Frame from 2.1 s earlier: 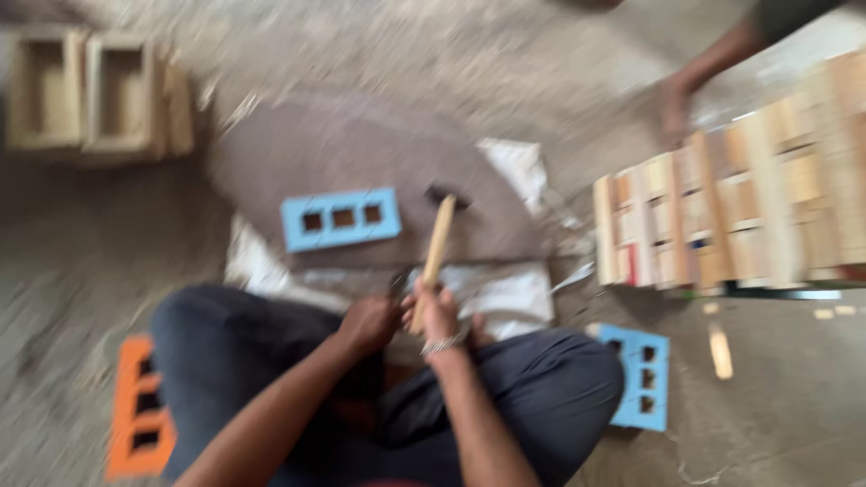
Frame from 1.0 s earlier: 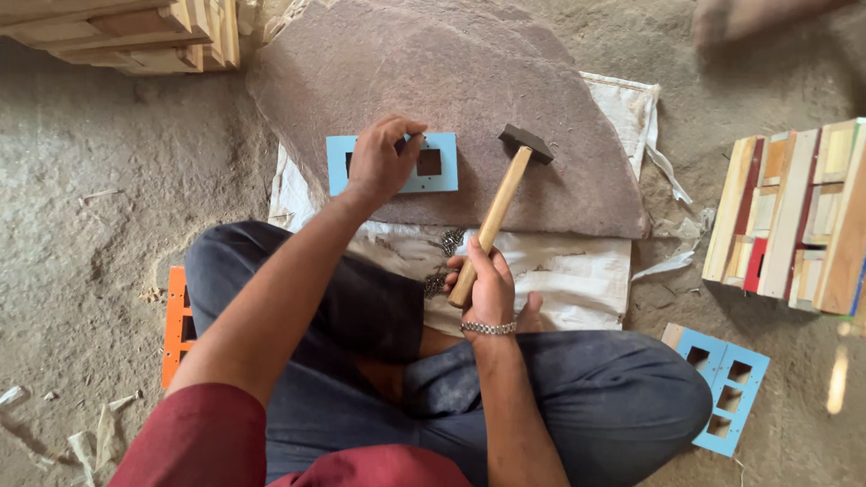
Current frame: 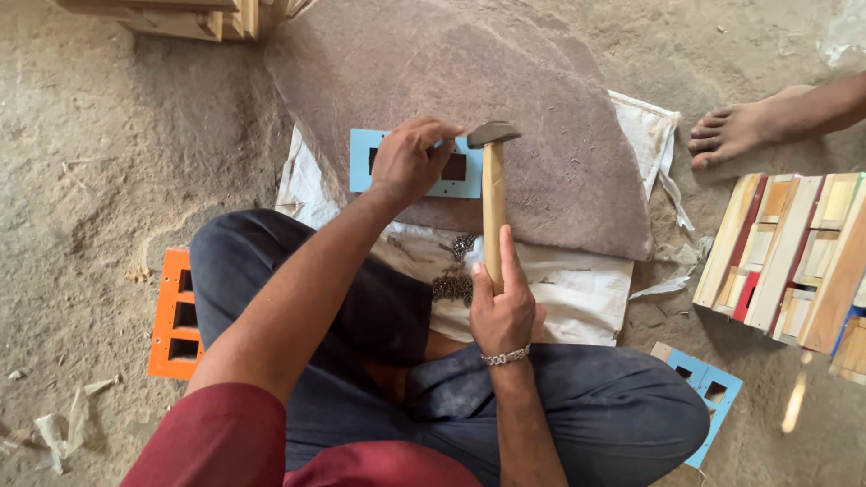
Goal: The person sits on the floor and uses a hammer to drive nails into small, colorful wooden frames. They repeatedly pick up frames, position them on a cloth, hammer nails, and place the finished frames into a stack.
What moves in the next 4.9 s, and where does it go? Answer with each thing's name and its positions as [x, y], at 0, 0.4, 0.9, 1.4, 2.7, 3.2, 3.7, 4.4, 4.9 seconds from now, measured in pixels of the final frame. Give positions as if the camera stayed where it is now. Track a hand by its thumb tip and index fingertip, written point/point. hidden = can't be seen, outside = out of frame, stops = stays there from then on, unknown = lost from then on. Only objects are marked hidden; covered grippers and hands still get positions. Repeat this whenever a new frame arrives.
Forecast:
hammer with wooden handle: [494, 196] [488, 195] [508, 199] [506, 202] [498, 196] [579, 154] [514, 201] [501, 189] [497, 192]
left hand: [452, 141]/[458, 132] [454, 144]/[453, 106] [457, 149]/[464, 132] [461, 141]/[463, 137] [456, 144]/[451, 96] [456, 141]/[454, 94] [465, 144]/[469, 135] [459, 139]/[464, 110] [458, 140]/[455, 98]
right hand: [477, 262]/[510, 222] [479, 264]/[507, 221] [483, 265]/[517, 232] [481, 265]/[516, 231] [485, 263]/[513, 222] [535, 253]/[583, 219] [491, 269]/[523, 235] [486, 259]/[514, 218] [488, 259]/[512, 217]

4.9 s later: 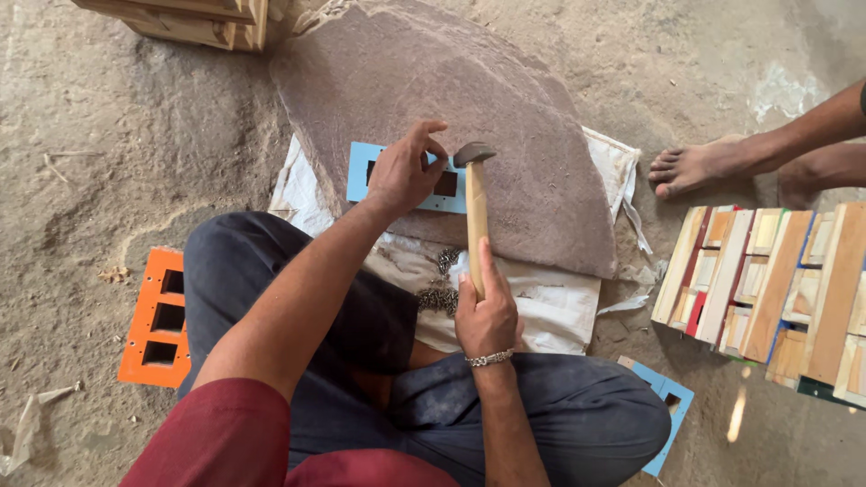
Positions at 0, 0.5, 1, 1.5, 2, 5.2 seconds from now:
hammer with wooden handle: [476, 214] [699, 283] [535, 176] [505, 204] [521, 192] hidden
right hand: [465, 277]/[489, 238] [573, 299]/[655, 290] [491, 273]/[528, 251] [479, 269]/[510, 243] [478, 268]/[517, 249] unknown

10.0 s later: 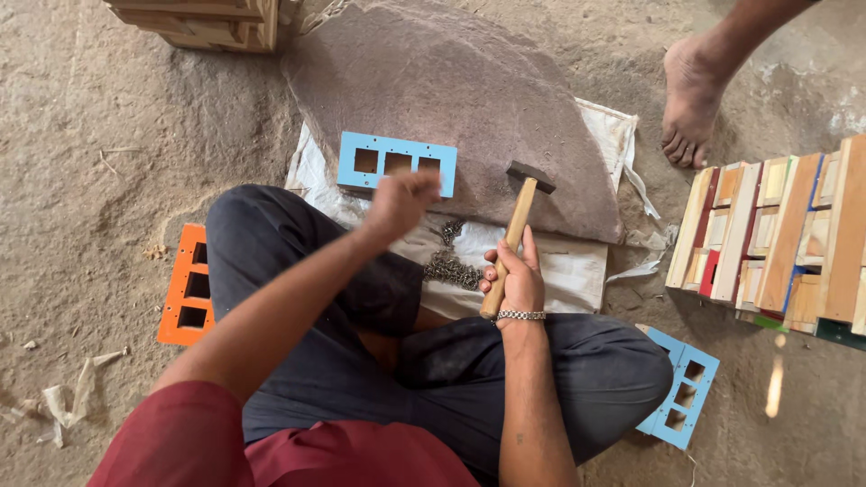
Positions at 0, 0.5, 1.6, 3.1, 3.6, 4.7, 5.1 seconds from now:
hammer with wooden handle: [516, 227] [516, 231] [474, 192] [500, 183] [529, 226] [540, 214] [467, 183]
wooden frame with light blue three-hole faceplate: [396, 165] [396, 165] [403, 167] [404, 166] [404, 164] [455, 171] [457, 172]
left hand: [434, 190]/[443, 184] [428, 147]/[432, 143] [434, 153]/[437, 120] [417, 146]/[415, 124] [402, 168]/[406, 112] [425, 201]/[411, 143] [422, 198]/[416, 153]
right hand: [503, 244]/[523, 222] [504, 248]/[525, 226] [464, 254]/[484, 212] [471, 248]/[498, 215] [503, 258]/[539, 228] [498, 254]/[545, 226] [458, 260]/[475, 209]

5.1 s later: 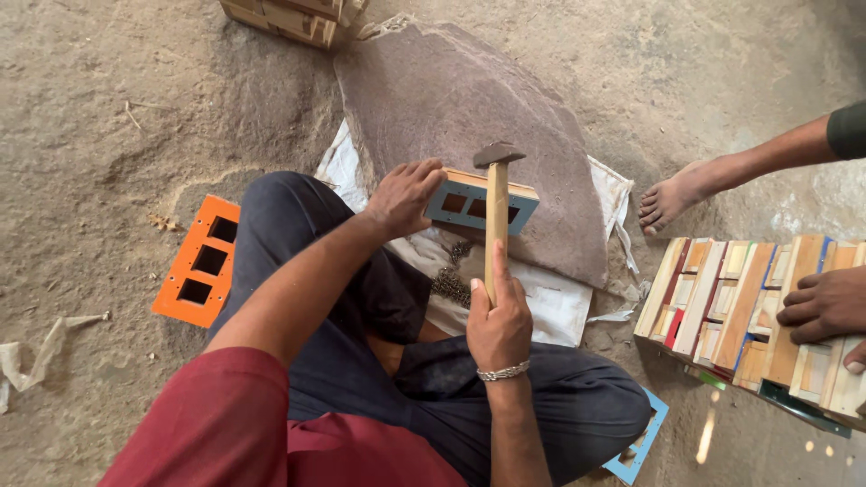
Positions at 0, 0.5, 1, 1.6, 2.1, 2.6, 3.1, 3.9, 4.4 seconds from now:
hammer with wooden handle: [497, 216] [520, 244] [501, 248] [500, 250] [502, 252] [509, 265] [520, 269] [519, 263] [479, 220]
wooden frame with light blue three-hole faceplate: [480, 203] [465, 189] stops
left hand: [435, 218]/[440, 177] [414, 211]/[415, 155] [447, 284]/[481, 266] [454, 262]/[475, 256] [454, 280]/[464, 270] [452, 269]/[448, 268] [438, 157]/[442, 157] [447, 169]/[451, 165] [448, 167]/[455, 148]
right hand: [473, 284]/[500, 241] [489, 279]/[528, 255] [473, 258]/[492, 253] [477, 260]/[494, 257] [476, 263]/[495, 261] [494, 270]/[498, 272] [504, 276]/[512, 269] [495, 285]/[528, 266] [464, 271]/[494, 235]

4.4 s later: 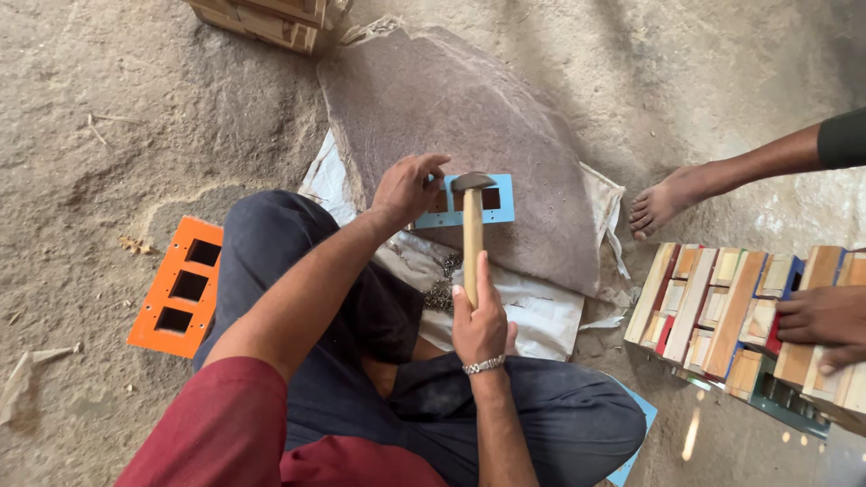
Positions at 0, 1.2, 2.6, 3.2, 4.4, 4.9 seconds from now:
hammer with wooden handle: [472, 237] [697, 201] [472, 224] [484, 219] hidden hidden
left hand: [439, 180]/[446, 160] [425, 178]/[427, 143] [423, 174]/[422, 153] [422, 173]/[423, 155] unknown
right hand: [458, 289]/[487, 251] [563, 282]/[631, 260] [457, 280]/[479, 247] [470, 273]/[496, 253] unknown

